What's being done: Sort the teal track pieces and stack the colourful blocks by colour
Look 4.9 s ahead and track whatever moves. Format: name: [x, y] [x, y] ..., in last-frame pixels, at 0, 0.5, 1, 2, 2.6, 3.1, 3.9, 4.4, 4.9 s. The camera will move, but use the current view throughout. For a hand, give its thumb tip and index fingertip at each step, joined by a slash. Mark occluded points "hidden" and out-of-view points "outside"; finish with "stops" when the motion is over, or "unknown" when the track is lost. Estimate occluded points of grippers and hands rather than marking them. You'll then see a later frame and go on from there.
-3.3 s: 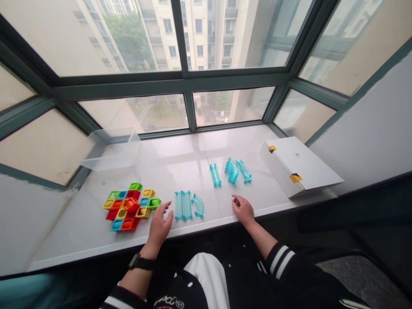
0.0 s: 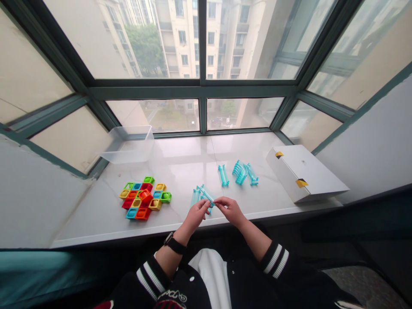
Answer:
straight teal track piece: [207, 196] [206, 192] [210, 190] [225, 173] stops
left hand: [210, 201]/[212, 205] [215, 205]/[213, 205] [216, 204]/[215, 201] [226, 188]/[225, 182] [225, 186]/[224, 180] [224, 185]/[223, 179] [223, 186]/[222, 178] [219, 186]/[217, 178] [181, 204]/[179, 198]
right hand: [216, 203]/[213, 203] [217, 206]/[213, 205] [222, 203]/[217, 199] [233, 183]/[229, 180] [231, 181]/[226, 178] [230, 181]/[226, 177] [229, 181]/[225, 178] [229, 184]/[224, 178] [229, 186]/[225, 179]

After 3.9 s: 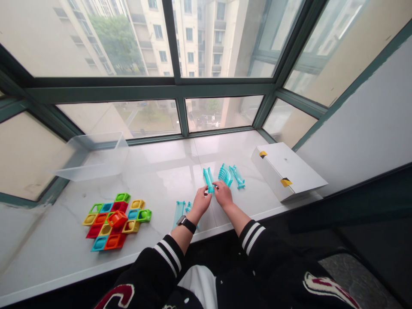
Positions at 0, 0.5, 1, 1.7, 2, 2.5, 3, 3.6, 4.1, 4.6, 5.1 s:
straight teal track piece: [179, 213] [179, 213] [179, 213] [179, 213] [179, 213] [179, 213] [168, 213] [182, 213] [190, 214] [187, 210] [203, 196]
left hand: [210, 194]/[208, 185] [205, 196]/[202, 186] [161, 224]/[160, 216] [171, 229]/[169, 221] [174, 231]/[171, 221] [174, 229]/[174, 223] [166, 224]/[166, 219] [181, 228]/[179, 218] [189, 228]/[187, 218] [195, 224]/[190, 216] [197, 216]/[196, 204]
right hand: [216, 187]/[211, 184] [215, 191]/[210, 185] [216, 193]/[211, 186] [216, 194]/[212, 187] [219, 206]/[214, 201] [218, 216]/[213, 214] [217, 216]/[212, 215] [203, 225]/[196, 219] [196, 229]/[190, 226] [198, 227]/[195, 220] [213, 210]/[210, 203]

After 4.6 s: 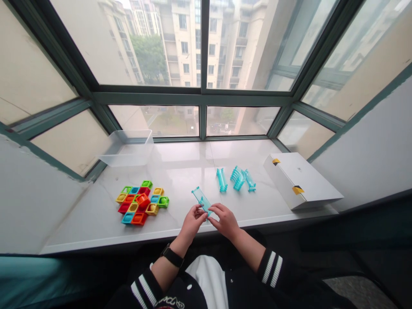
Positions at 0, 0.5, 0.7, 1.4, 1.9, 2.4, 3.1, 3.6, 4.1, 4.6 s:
straight teal track piece: [202, 200] [216, 191] [223, 185] [221, 177] stops
left hand: [208, 213]/[203, 206] [210, 207]/[209, 197] [190, 202]/[189, 194] [188, 206]/[188, 198] stops
right hand: [209, 217]/[207, 210] [224, 204]/[222, 198] [231, 200]/[229, 192] [224, 185]/[224, 180] [224, 184]/[225, 180] [223, 184]/[225, 180] [224, 187]/[224, 181] [225, 188]/[224, 181] [210, 218]/[206, 210] [219, 221]/[215, 219]

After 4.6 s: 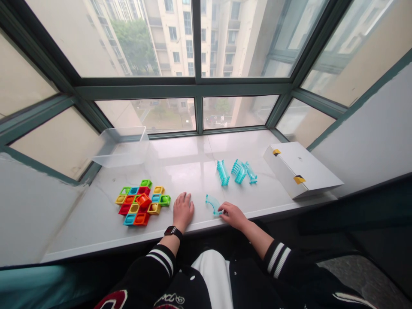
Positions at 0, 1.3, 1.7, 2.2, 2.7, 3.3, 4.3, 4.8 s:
curved teal track piece: [214, 204] [222, 196] [230, 196] [247, 186] [251, 163] [244, 166] stops
left hand: [191, 202]/[190, 195] [218, 216]/[219, 207] [226, 219]/[227, 205] [239, 213]/[243, 198] [209, 199]/[207, 191] stops
right hand: [222, 215]/[219, 214] [228, 210]/[226, 210] [236, 210]/[233, 209] [252, 199]/[249, 198] [255, 175]/[252, 173] [246, 174]/[244, 172] stops

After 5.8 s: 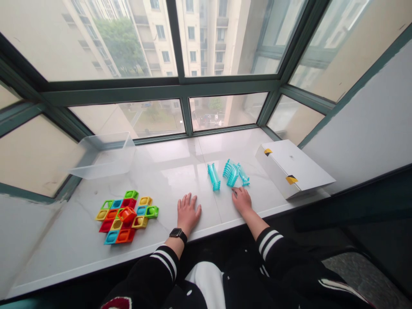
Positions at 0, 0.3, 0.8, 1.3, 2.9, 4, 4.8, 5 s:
cluster of colourful blocks: [126, 218] [126, 218] [126, 218] [126, 218] hidden [186, 212] stops
orange block: [127, 215] [127, 215] [127, 215] [127, 215] hidden [189, 214] [186, 213] [183, 215]
right hand: [234, 194]/[232, 190] [234, 194]/[231, 189] [234, 194]/[231, 188] [232, 201]/[230, 195] [228, 206]/[228, 199] [228, 206]/[227, 198] [211, 218]/[209, 209] [210, 218]/[209, 208]

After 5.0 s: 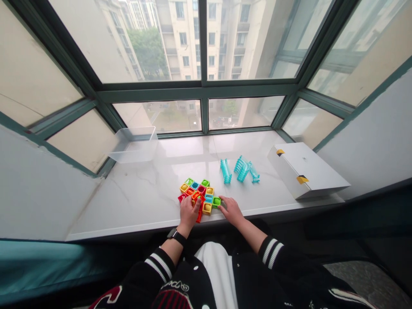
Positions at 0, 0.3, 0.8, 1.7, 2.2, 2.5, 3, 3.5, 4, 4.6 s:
orange block: [197, 198] [196, 199] [207, 196] [224, 192] [250, 192] [248, 190] [246, 189] [246, 189] [245, 190] [243, 190]
left hand: [199, 198]/[197, 202] [194, 197]/[197, 200] [207, 194]/[209, 193] [211, 199]/[211, 193] [207, 204]/[207, 193] stops
right hand: [220, 206]/[219, 197] [214, 204]/[214, 190] [208, 202]/[209, 189] [221, 199]/[225, 184] [247, 195]/[252, 185] [245, 193]/[249, 184] [244, 193]/[247, 184] [244, 194]/[247, 184] [246, 199]/[250, 193] [244, 194]/[246, 186]

